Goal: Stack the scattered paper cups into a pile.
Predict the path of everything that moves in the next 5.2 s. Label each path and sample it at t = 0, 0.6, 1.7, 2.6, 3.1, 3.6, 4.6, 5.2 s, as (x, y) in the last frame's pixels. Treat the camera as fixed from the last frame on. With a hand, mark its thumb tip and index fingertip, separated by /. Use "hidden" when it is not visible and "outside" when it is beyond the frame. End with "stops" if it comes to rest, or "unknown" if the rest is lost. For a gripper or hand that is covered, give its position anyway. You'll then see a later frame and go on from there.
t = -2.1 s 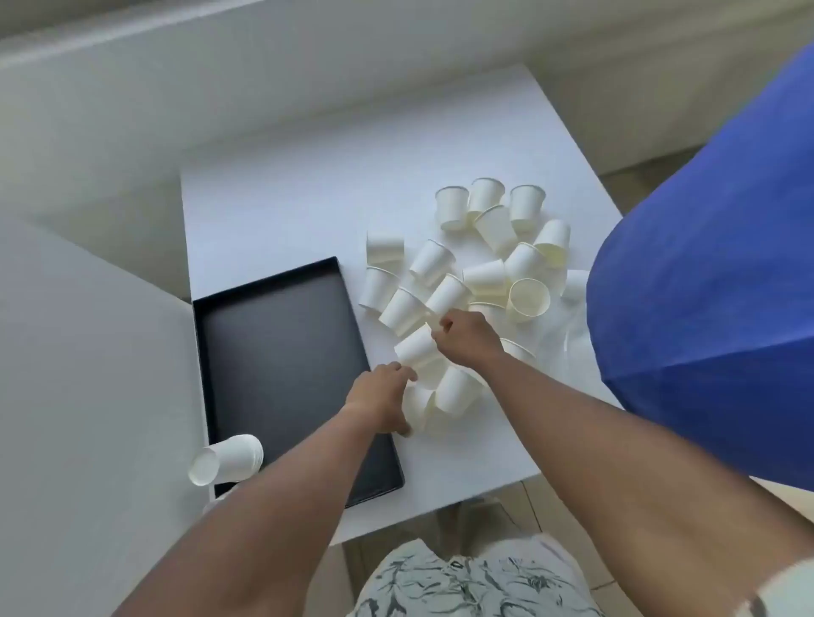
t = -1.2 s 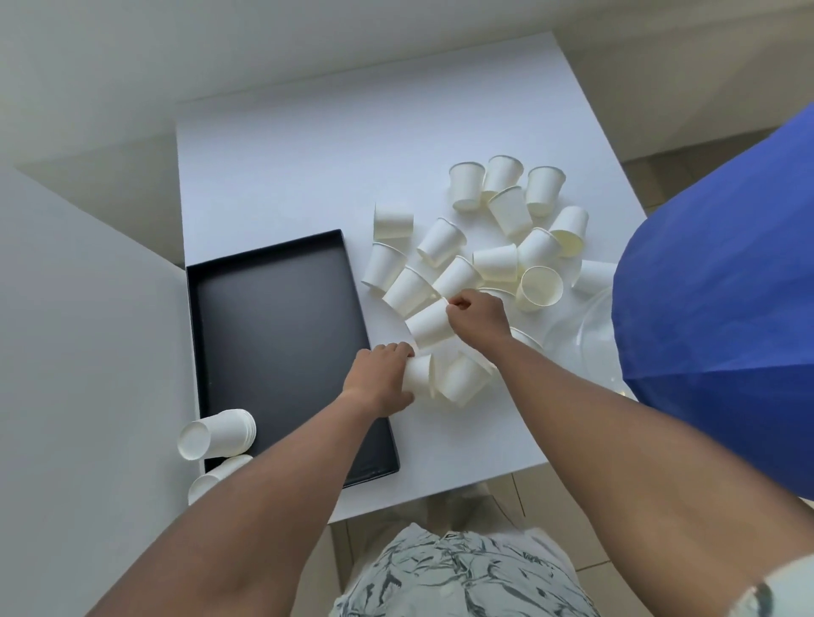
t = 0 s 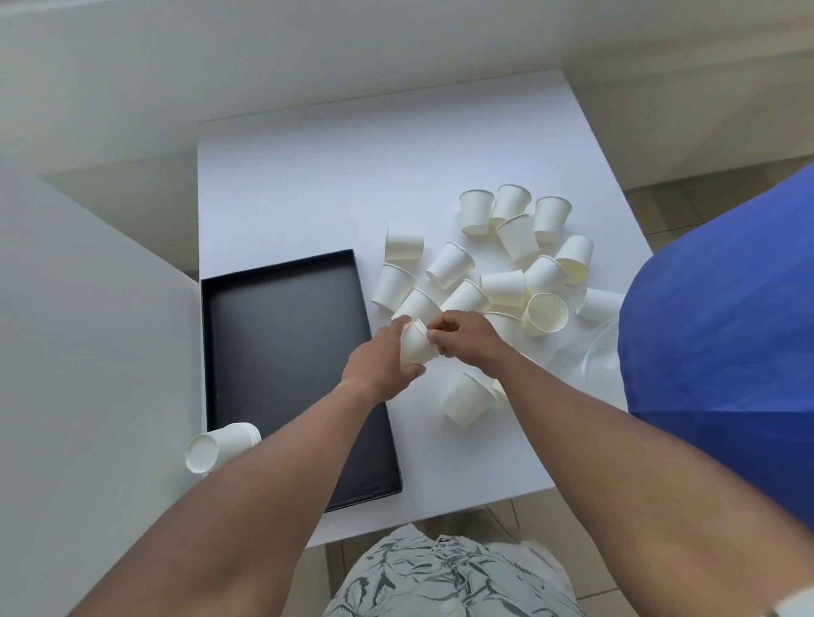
white paper cup: (412, 346) (407, 354) (390, 346) (385, 340) (375, 354) (374, 352) (371, 342) (362, 342)
white paper cup: (467, 399) (443, 385) (411, 320) hidden hidden hidden hidden hidden
white paper cup: (416, 308) (416, 308) (416, 308) (410, 311) (408, 325) (392, 325) hidden hidden
left hand: (419, 364)/(404, 317) (412, 368)/(400, 322) (395, 367)/(376, 320) (389, 356)/(382, 307) (377, 372)/(365, 324) (377, 372)/(362, 319) (376, 362)/(366, 312) (369, 362)/(350, 311)
right hand: (435, 335)/(431, 337) (447, 365)/(448, 352) (427, 313)/(423, 312) (418, 293)/(426, 279) (425, 306)/(417, 301) (402, 307)/(397, 310) (400, 277)/(411, 264) (397, 277)/(389, 278)

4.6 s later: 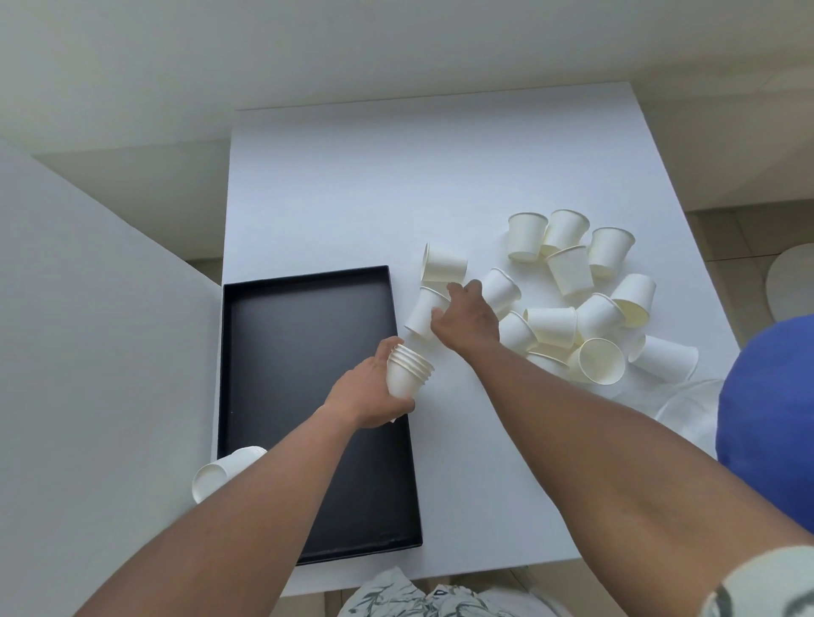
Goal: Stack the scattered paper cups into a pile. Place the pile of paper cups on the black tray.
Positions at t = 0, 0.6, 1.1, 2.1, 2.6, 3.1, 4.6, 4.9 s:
white paper cup: (403, 377) (393, 376) (394, 364) (403, 357) (392, 363) (382, 358) (370, 367) (366, 367)
white paper cup: (426, 312) (421, 321) (407, 336) hidden hidden hidden hidden hidden
white paper cup: (444, 263) (444, 263) (444, 263) (432, 271) (412, 273) (402, 320) hidden hidden
white paper cup: (499, 290) (499, 290) (499, 290) (499, 290) (499, 290) (499, 290) (483, 292) (460, 307)
left hand: (407, 401)/(399, 342) (399, 401)/(382, 338) (398, 389)/(388, 320) (416, 370)/(396, 315) (405, 380)/(380, 321) (396, 374)/(364, 321) (402, 335)/(361, 302) (426, 325)/(403, 284)
right hand: (440, 306)/(452, 291) (438, 308)/(429, 306) (422, 335)/(415, 335) (449, 280)/(429, 267) (418, 261)/(428, 272) (401, 313)/(412, 322) (494, 297)/(500, 285) (484, 306)/(478, 305)

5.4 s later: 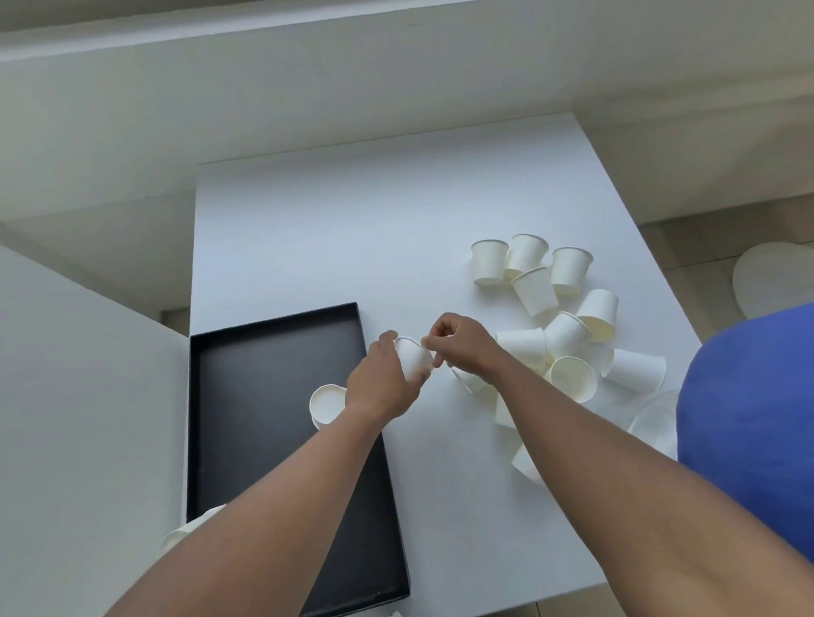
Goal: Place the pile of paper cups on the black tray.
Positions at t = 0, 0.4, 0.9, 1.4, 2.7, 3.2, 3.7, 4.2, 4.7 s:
white paper cup: (412, 357) (424, 380) (426, 396) (432, 393) (443, 395) (430, 394) (445, 397) (438, 400) (427, 400)
white paper cup: (467, 378) (467, 378) (448, 358) (443, 380) hidden hidden hidden hidden hidden
white paper cup: (571, 379) (571, 379) (571, 379) (571, 379) (549, 326) (453, 360) (458, 382) hidden hidden
white paper cup: (521, 347) (521, 347) (521, 347) (521, 347) (521, 347) (521, 347) (521, 347) (516, 350) (457, 364)
left hand: (424, 363)/(391, 332) (433, 390)/(410, 346) (438, 411)/(406, 357) (440, 403)/(425, 360) (451, 421)/(433, 352) (440, 417)/(414, 339) (453, 418)/(446, 357) (441, 423)/(432, 363) (436, 425)/(414, 364)
right hand: (428, 343)/(433, 343) (479, 349)/(477, 334) (470, 342)/(458, 338) (453, 361)/(449, 364) (553, 330)/(553, 325) (473, 354)/(488, 361) (458, 354)/(460, 370) (537, 358)/(542, 348) (483, 359)/(471, 349)

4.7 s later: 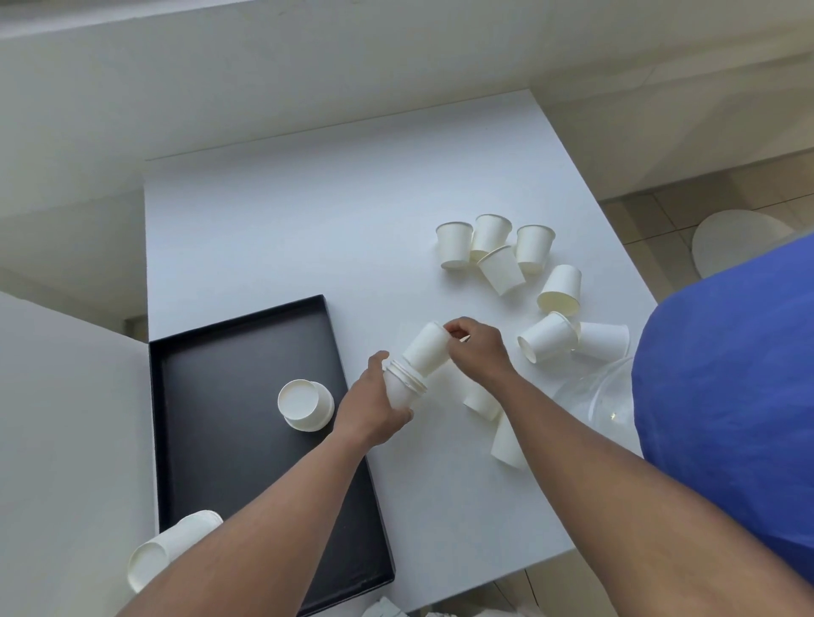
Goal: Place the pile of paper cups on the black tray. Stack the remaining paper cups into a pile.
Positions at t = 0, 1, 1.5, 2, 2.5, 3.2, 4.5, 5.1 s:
white paper cup: (481, 399) (481, 399) (481, 398) (472, 370) (460, 384) (462, 395) (409, 334) (395, 314)
white paper cup: (507, 443) (507, 443) (507, 443) (507, 443) (507, 443) (504, 420) (442, 326) (436, 329)
left hand: (411, 411)/(385, 352) (392, 387)/(385, 352) (399, 390)/(383, 347) (480, 396)/(469, 337) (463, 396)/(451, 354) (472, 409)/(460, 362) (433, 335)/(398, 311) (420, 313)/(381, 297)
right hand: (453, 342)/(441, 333) (469, 340)/(463, 332) (485, 366)/(499, 360) (482, 350)/(480, 354) (509, 368)/(524, 352) (493, 374)/(500, 381) (459, 340)/(458, 340) (449, 320)/(455, 315)

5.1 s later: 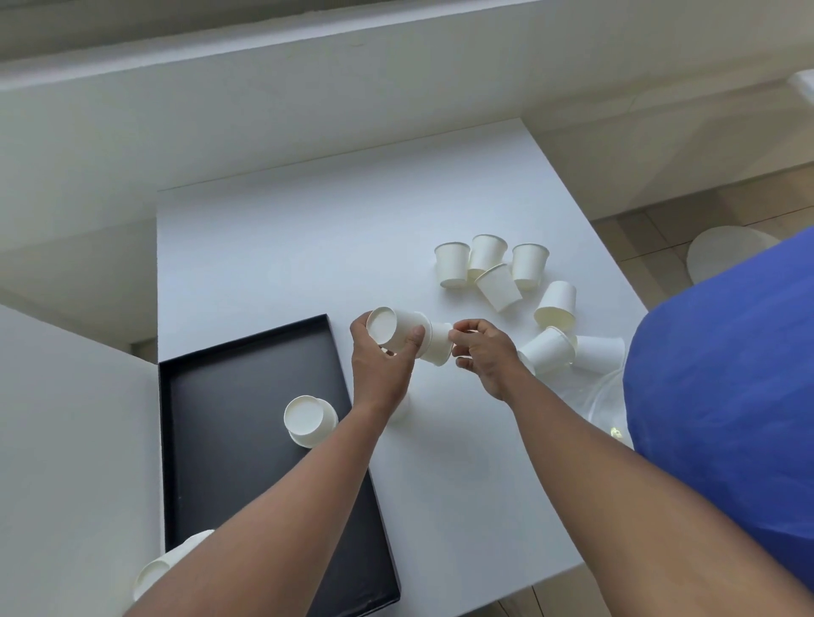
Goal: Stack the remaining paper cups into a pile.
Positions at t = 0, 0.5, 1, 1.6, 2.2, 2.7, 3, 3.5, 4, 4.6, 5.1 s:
white paper cup: (396, 329) (382, 331) (374, 339) (389, 387) (390, 410) stops
white paper cup: (435, 342) (417, 346) (396, 362) hidden hidden hidden hidden hidden hidden hidden hidden
white paper cup: (452, 263) (452, 263) (452, 263) (452, 263) (452, 263) (452, 263) (452, 263) (452, 263) (406, 263) (412, 289) (417, 274)
white paper cup: (486, 253) (486, 253) (486, 253) (486, 253) (486, 253) (486, 253) (486, 253) (463, 268) (435, 292) (448, 261) (425, 263)
left hand: (420, 328)/(383, 314) (403, 329)/(368, 314) (400, 344)/(365, 318) (402, 395)/(381, 371) (441, 355)/(400, 327) (432, 311)/(416, 290) (435, 298)/(412, 273) (433, 299)/(400, 275) (415, 271)/(384, 246) (406, 304)/(394, 281) (416, 290)/(402, 251)
right hand: (448, 335)/(454, 331) (433, 338)/(438, 334) (417, 348)/(408, 346) (422, 395)/(412, 388) (465, 333)/(463, 325) (481, 278)/(487, 262) (486, 247)/(499, 229) (471, 259)/(464, 237) (445, 272)/(435, 273) (463, 248)/(455, 248) (434, 264)/(429, 268)

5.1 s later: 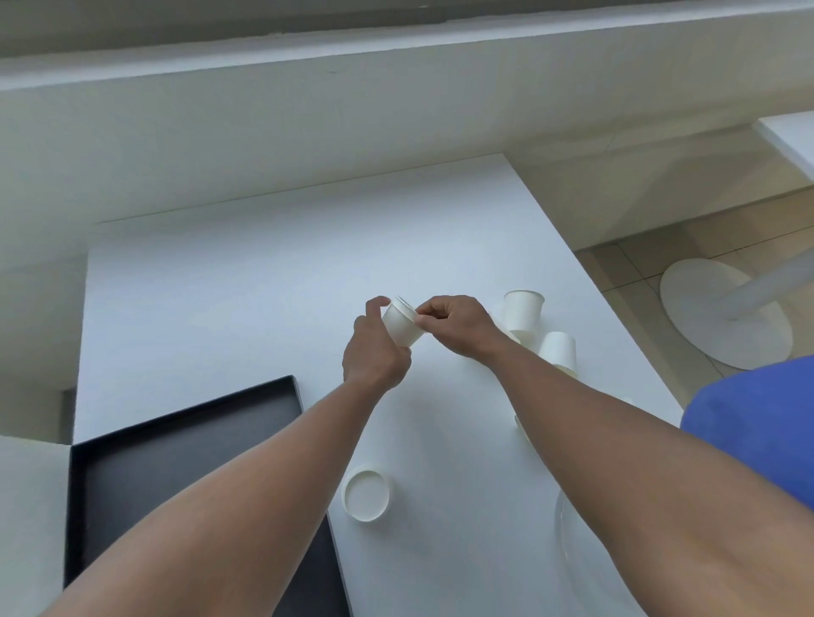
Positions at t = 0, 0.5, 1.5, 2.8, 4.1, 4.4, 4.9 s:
white paper cup: (399, 326) (403, 355) (403, 354) (413, 355) (419, 373) (414, 373) (409, 370)
white paper cup: (479, 344) (472, 344) (408, 336) hidden hidden hidden hidden
white paper cup: (521, 312) (521, 312) (521, 312) (478, 340) (428, 359) hidden hidden
white paper cup: (557, 351) (557, 351) (557, 351) (557, 351) (560, 346) (559, 348) (442, 336)
left hand: (400, 348)/(383, 301) (394, 373)/(396, 333) (396, 376)/(386, 305) (409, 377)/(395, 311) (399, 398)/(405, 333) (396, 400)/(402, 336) (389, 399)/(386, 323)
right hand: (421, 318)/(414, 323) (478, 343)/(468, 311) (413, 333)/(421, 350) (496, 316)/(491, 316) (529, 344)/(556, 349) (536, 348)/(548, 354) (470, 336)/(473, 325)

